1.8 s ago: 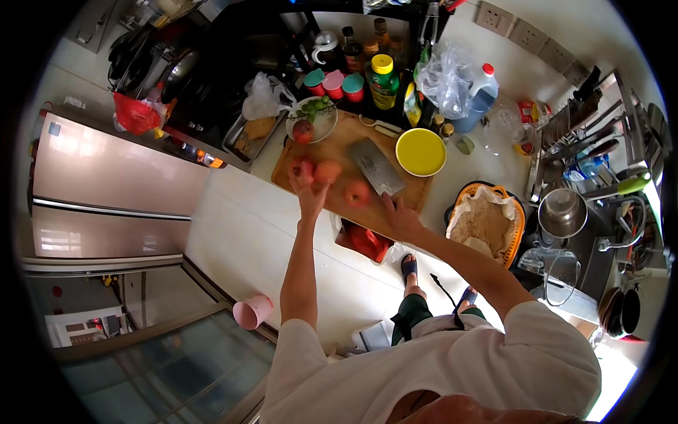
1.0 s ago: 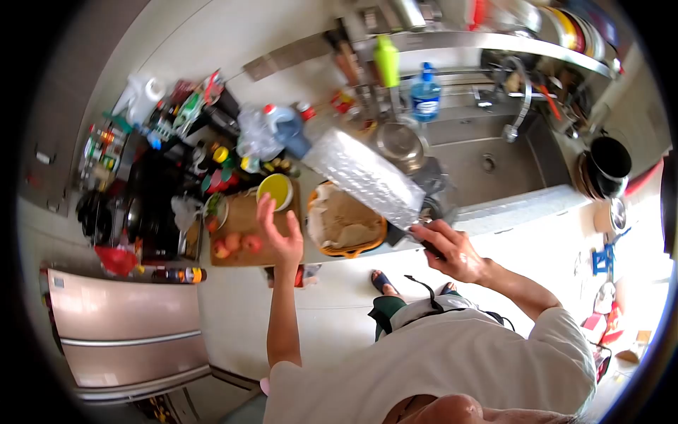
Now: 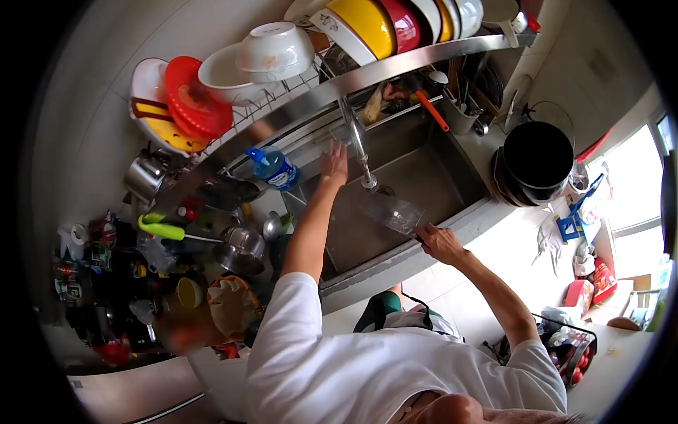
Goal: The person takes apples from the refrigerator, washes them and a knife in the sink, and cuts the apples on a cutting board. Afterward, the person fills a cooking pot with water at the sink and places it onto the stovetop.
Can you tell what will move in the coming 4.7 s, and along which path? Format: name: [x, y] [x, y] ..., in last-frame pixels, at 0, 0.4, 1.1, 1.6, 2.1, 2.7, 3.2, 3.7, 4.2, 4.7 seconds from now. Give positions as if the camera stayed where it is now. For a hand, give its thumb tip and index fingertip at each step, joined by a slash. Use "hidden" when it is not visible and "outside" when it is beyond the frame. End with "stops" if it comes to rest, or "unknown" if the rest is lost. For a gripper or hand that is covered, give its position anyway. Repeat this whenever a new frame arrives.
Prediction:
steel cleaver with dark handle: [396, 214] [380, 197] [347, 201] [362, 201] [363, 199] [357, 198] [367, 199] [358, 185] [372, 198] [361, 191]
left hand: [342, 165]/[342, 147] [341, 155]/[337, 141] [375, 208]/[371, 201] [360, 200]/[351, 193] [363, 199]/[354, 192] [364, 203]/[359, 191] [367, 179]/[352, 173] [377, 205]/[364, 195] [374, 180]/[359, 170] [341, 157]/[334, 150]
right hand: [424, 244]/[417, 227] [407, 218]/[400, 207] [395, 214]/[390, 202] [396, 209]/[394, 204] [395, 204]/[394, 201] [394, 209]/[389, 196] [391, 204]/[389, 207] [392, 192]/[388, 196] [399, 202]/[396, 206] [384, 191]/[382, 197]

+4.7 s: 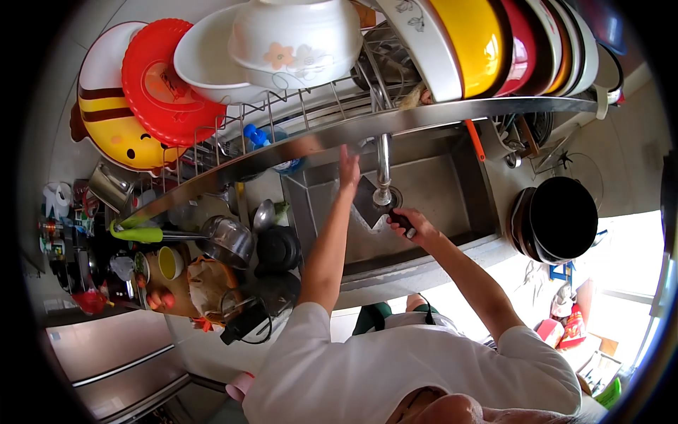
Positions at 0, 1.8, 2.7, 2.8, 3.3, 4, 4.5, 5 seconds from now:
steel cleaver with dark handle: [371, 202] [509, 313] hidden hidden hidden hidden hidden hidden
steel pot with two black handles: hidden hidden [591, 391] [591, 391] [591, 391] [593, 387] [593, 385] [605, 376]
left hand: [357, 154]/[350, 143] [450, 274]/[441, 266] unknown
right hand: [397, 209]/[393, 215] [500, 335]/[501, 321] [561, 306]/[562, 300] [564, 324]/[563, 319] [577, 346]/[575, 345] [585, 393]/[584, 390] [587, 394]/[588, 393] [596, 379]/[596, 377]

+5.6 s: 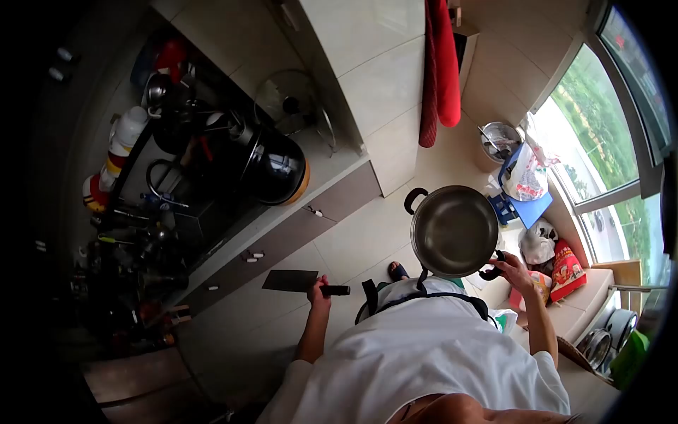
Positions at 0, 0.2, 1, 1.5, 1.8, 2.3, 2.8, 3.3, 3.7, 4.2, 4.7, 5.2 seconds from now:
steel cleaver with dark handle: [298, 282] [278, 306] [156, 273] [147, 240] [146, 229] [161, 222] [172, 227] stops
steel pot with two black handles: [454, 231] [354, 243] [185, 246] [181, 228] [152, 222] [167, 210] [182, 212] [185, 216] stops
left hand: [323, 282]/[320, 277] [301, 300]/[297, 297] [173, 279]/[171, 274] [158, 242]/[156, 241] [158, 229]/[156, 228] [174, 228]/[172, 227] [185, 232]/[183, 231] [187, 237]/[185, 235] [185, 236]/[183, 233] [186, 235]/[184, 233] [187, 235]/[185, 232] [187, 240]/[186, 239]
right hand: [501, 262]/[496, 258] [423, 243]/[421, 242] [217, 211]/[218, 209] [215, 199]/[217, 195] [184, 187]/[188, 180] [191, 197]/[188, 190] [182, 211]/[179, 203] [180, 208]/[176, 200] [180, 216]/[179, 207] [182, 212]/[179, 204] [179, 186]/[179, 184] [221, 227]/[223, 221]

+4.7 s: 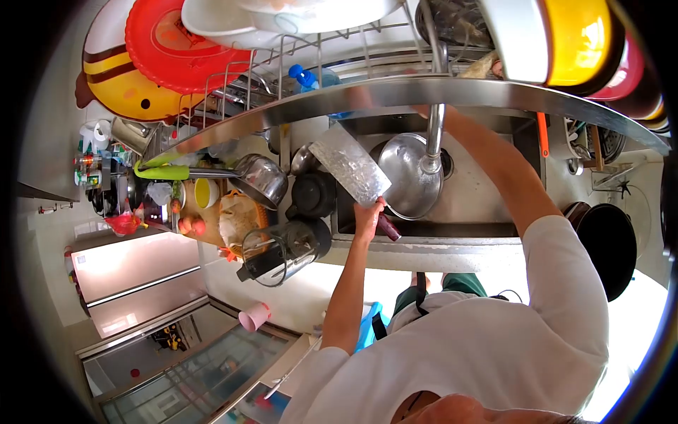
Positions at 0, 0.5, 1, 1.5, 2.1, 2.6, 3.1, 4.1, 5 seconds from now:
steel cleaver with dark handle: [353, 167] [351, 175] [349, 175] [349, 177] [347, 179] [351, 178] [347, 181] [352, 177] [356, 175]
left hand: [382, 205]/[381, 199] [377, 212]/[378, 211] [376, 213]/[374, 209] [376, 212]/[374, 207] [374, 216]/[372, 210] [375, 215]/[374, 210] [374, 218]/[372, 213] [376, 215]/[374, 210] [381, 210]/[381, 208]
right hand: [403, 104]/[401, 99] [409, 186]/[411, 176] [392, 185]/[381, 166] [392, 182]/[381, 167] [388, 180]/[380, 171] [381, 166]/[385, 166] [377, 166]/[383, 166] [389, 178]/[386, 170] [447, 169]/[455, 159]

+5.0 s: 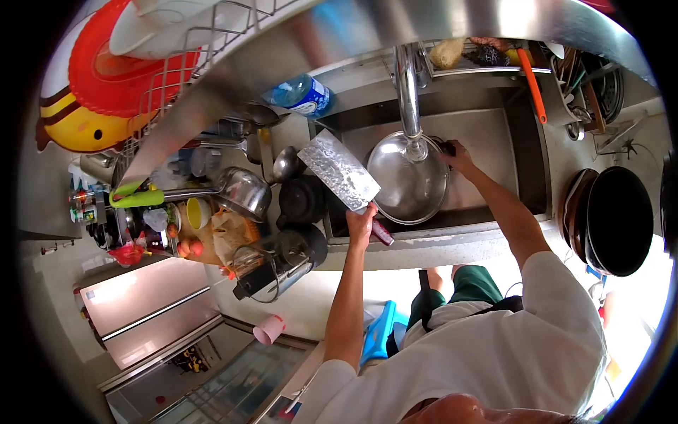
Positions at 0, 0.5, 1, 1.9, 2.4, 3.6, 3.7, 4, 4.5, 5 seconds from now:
steel cleaver with dark handle: [341, 174] [346, 179] [331, 218] [340, 216] [344, 225] [348, 235] [349, 238] [351, 246] [359, 251] [363, 256]
steel pot with two black handles: [407, 178] [470, 166] [460, 175] [484, 171] [488, 171] [446, 173] [433, 173] [423, 164] stops
left hand: [374, 207]/[373, 206] [376, 214]/[374, 209] [364, 251]/[365, 245] [368, 254]/[371, 254] [367, 257]/[369, 256] [369, 271]/[370, 269] [368, 273]/[369, 272] [370, 282]/[370, 282] [378, 289]/[378, 288] [371, 295]/[368, 286]
right hand: [440, 154]/[448, 142] [492, 140]/[495, 128] [469, 188]/[456, 166] [481, 211]/[472, 193] [485, 206]/[474, 186] [482, 147]/[482, 147] [475, 147]/[471, 152] [466, 144]/[467, 142] [372, 83]/[378, 60] [488, 203]/[485, 199]

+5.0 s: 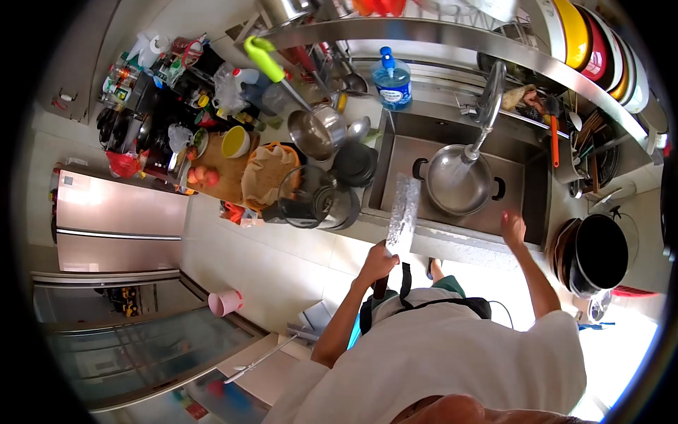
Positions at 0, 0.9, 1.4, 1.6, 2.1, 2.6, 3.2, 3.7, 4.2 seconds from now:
steel cleaver with dark handle: [403, 220] [187, 208] [199, 164] [197, 171] [199, 178] [201, 178] [200, 170] [213, 170] [196, 176]
left hand: [397, 258]/[395, 251] [214, 240]/[215, 225] [202, 202]/[204, 198] [208, 185]/[208, 182] [204, 176]/[207, 172] [207, 176]/[208, 174] [213, 173]/[216, 172] [213, 185]/[212, 170] [206, 183]/[210, 181]
right hand: [502, 217]/[501, 214] [226, 254]/[212, 224] [207, 182]/[209, 180] [205, 186]/[206, 181] [198, 200]/[200, 191] [200, 201]/[202, 193] [205, 191]/[207, 184] [217, 187]/[221, 185] [197, 195]/[199, 195]

